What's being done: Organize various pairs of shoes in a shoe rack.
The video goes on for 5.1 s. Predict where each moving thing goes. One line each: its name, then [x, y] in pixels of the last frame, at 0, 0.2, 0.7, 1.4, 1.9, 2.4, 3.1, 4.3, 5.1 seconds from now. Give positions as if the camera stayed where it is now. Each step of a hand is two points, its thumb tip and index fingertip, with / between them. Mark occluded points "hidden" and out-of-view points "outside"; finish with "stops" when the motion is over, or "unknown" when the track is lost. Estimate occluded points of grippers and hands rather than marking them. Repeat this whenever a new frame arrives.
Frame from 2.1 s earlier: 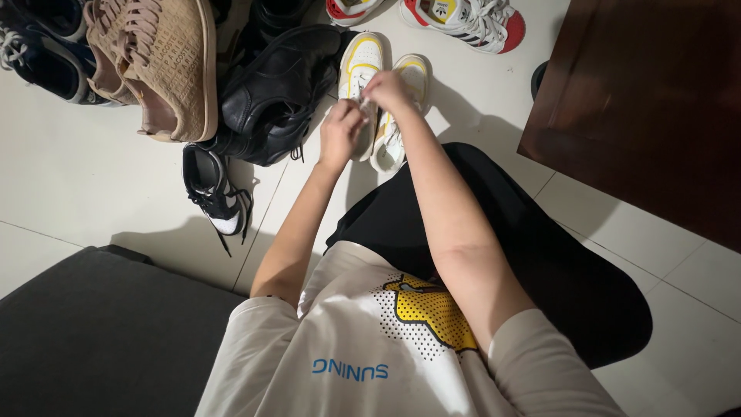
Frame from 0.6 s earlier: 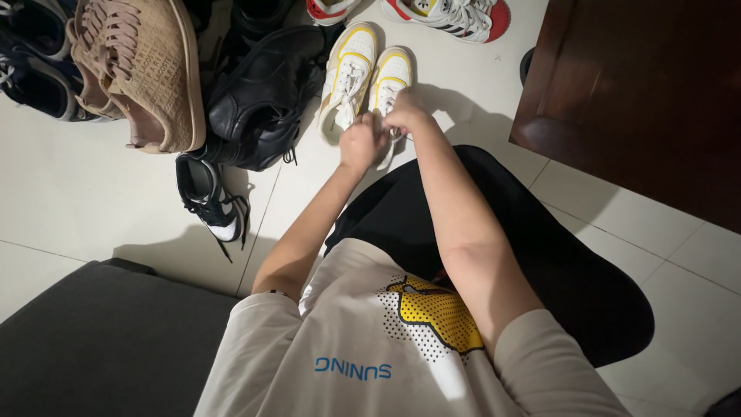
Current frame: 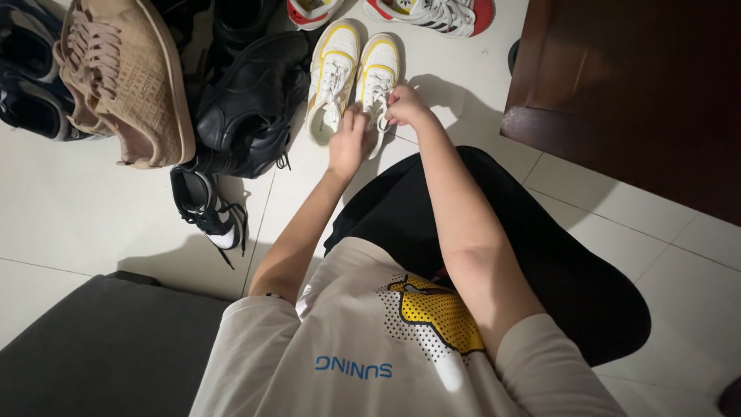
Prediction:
left hand: [369, 130]/[364, 113] [362, 132]/[371, 113] [364, 124]/[363, 108] [367, 129]/[369, 119] [380, 129]/[374, 120] [361, 118]/[354, 129] [372, 152]/[366, 154] [372, 130]/[368, 135] [366, 101]/[374, 105]
right hand: [386, 116]/[389, 103] [385, 116]/[384, 109] [380, 121]/[381, 115] [393, 111]/[386, 112] [398, 104]/[395, 110] [401, 102]/[399, 102] [386, 126]/[390, 118] [386, 113]/[389, 117] [378, 106]/[379, 109]

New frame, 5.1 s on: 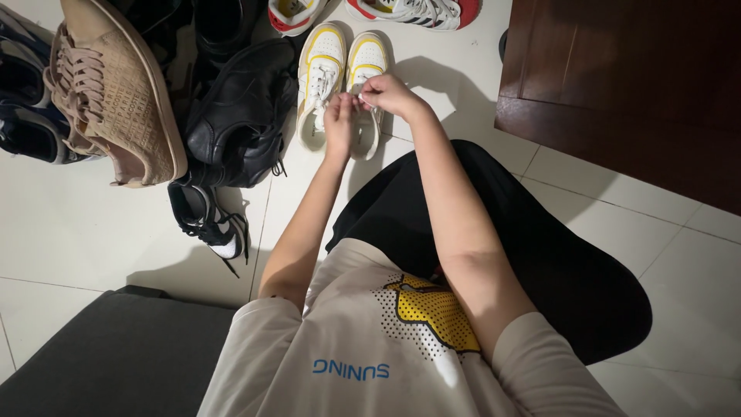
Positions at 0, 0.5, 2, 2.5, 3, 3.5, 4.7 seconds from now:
left hand: [348, 94]/[356, 97] [354, 105]/[364, 93] [363, 117]/[364, 106] [368, 109]/[364, 106] [349, 114]/[348, 118] [360, 103]/[352, 105] [359, 93]/[360, 85]
right hand: [361, 97]/[362, 101] [370, 105]/[360, 103] [365, 104]/[368, 99] [371, 96]/[372, 93] [394, 78]/[396, 78] [386, 68]/[382, 71] [372, 93]/[363, 90]

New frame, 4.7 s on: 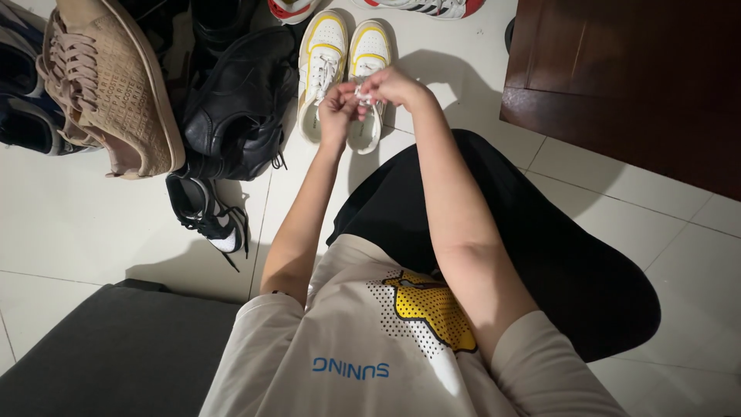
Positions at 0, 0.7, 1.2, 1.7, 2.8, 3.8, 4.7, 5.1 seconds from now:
white sneaker with yellow trim: [321, 72] [321, 72] [321, 72] [321, 72] [321, 72] [310, 96] [281, 147] [232, 187]
white sneaker with yellow trim: [368, 85] [366, 86] [363, 86] [361, 87] [359, 90] [354, 104] [315, 137] [264, 174]
left hand: [358, 95]/[358, 87] [362, 98]/[364, 93] [356, 93]/[360, 95] [358, 111]/[357, 102] [351, 130]/[341, 125] [322, 137]/[315, 123] [308, 168]/[297, 157] [272, 207]/[259, 197]
right hand: [370, 95]/[362, 91] [366, 93]/[368, 88] [362, 93]/[366, 89] [359, 96]/[362, 93] [351, 66]/[357, 64] [341, 127]/[347, 86] [307, 186]/[299, 161] [292, 251]/[263, 220]

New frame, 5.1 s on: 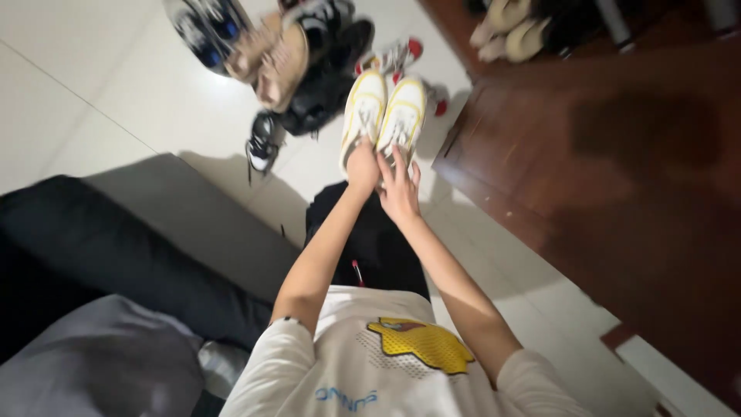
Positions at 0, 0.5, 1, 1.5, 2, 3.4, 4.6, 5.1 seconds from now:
white sneaker with yellow trim: [364, 118] [325, 122] outside outside outside outside hidden outside
white sneaker with yellow trim: [402, 123] [390, 146] outside outside outside outside outside outside
left hand: [378, 149]/[371, 136] [354, 170]/[342, 146] [363, 68]/[350, 24] outside outside outside outside outside
right hand: [380, 188]/[382, 154] [367, 237]/[368, 220] [376, 162]/[388, 149] [436, 36]/[437, 18] outside outside outside outside

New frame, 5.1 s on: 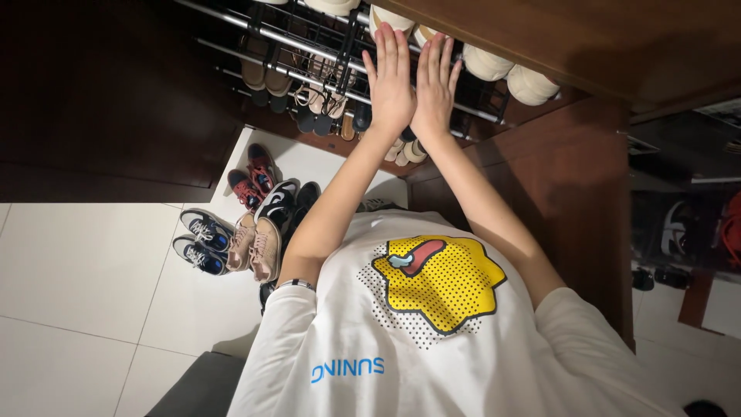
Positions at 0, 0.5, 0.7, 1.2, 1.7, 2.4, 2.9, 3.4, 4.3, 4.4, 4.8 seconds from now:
white sneaker with yellow trim: [391, 16] [376, 53] [385, 70] hidden hidden hidden hidden hidden hidden hidden hidden
white sneaker with yellow trim: [431, 35] [413, 67] [420, 80] hidden hidden hidden hidden hidden hidden hidden hidden
left hand: [406, 68]/[395, 26] [400, 105]/[387, 71] [395, 148]/[386, 116] [372, 258]/[369, 239] [390, 325]/[383, 312] [422, 345]/[413, 333] [418, 350]/[410, 334] [418, 350]/[405, 329] [427, 301]/[402, 282] [424, 295]/[401, 275] [414, 270]/[394, 250]
right hand: [409, 76]/[432, 35] [399, 116]/[417, 76] [391, 157]/[403, 119] [415, 249]/[419, 237] [415, 312]/[413, 304] [437, 336]/[428, 330] [431, 341]/[420, 331] [434, 333]/[422, 320] [445, 279]/[429, 265] [442, 277]/[426, 262] [426, 263]/[414, 247]

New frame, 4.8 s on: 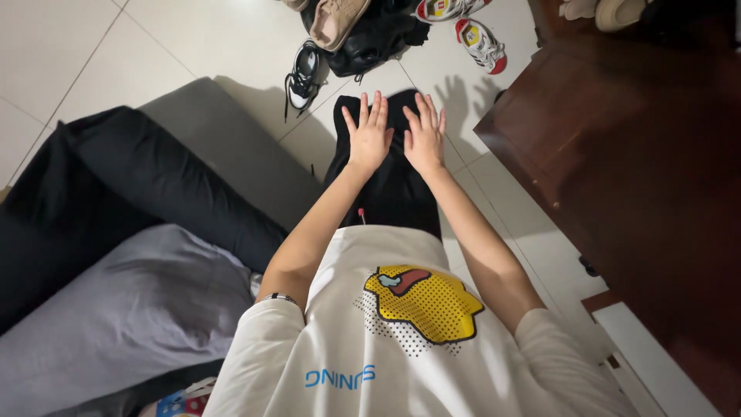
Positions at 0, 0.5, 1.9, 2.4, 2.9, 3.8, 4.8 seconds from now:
black leather dress shoe: [373, 37] [373, 37] [380, 40] [389, 40] [364, 1] [410, 64] [428, 82]
black leather dress shoe: hidden hidden [441, 27] [440, 31] [434, 9] [501, 147] [528, 118]
left hand: [390, 131]/[382, 95] [392, 68]/[391, 58] [362, 42]/[371, 23] [365, 66]/[370, 43] [338, 92]/[340, 70] [388, 223]/[361, 124] [410, 179]/[416, 168]
right hand: [406, 131]/[405, 106] [408, 75]/[411, 56] [448, 24]/[460, 25] [427, 74]/[429, 66] [420, 113]/[415, 113] [480, 217]/[492, 233] [517, 187]/[533, 199]

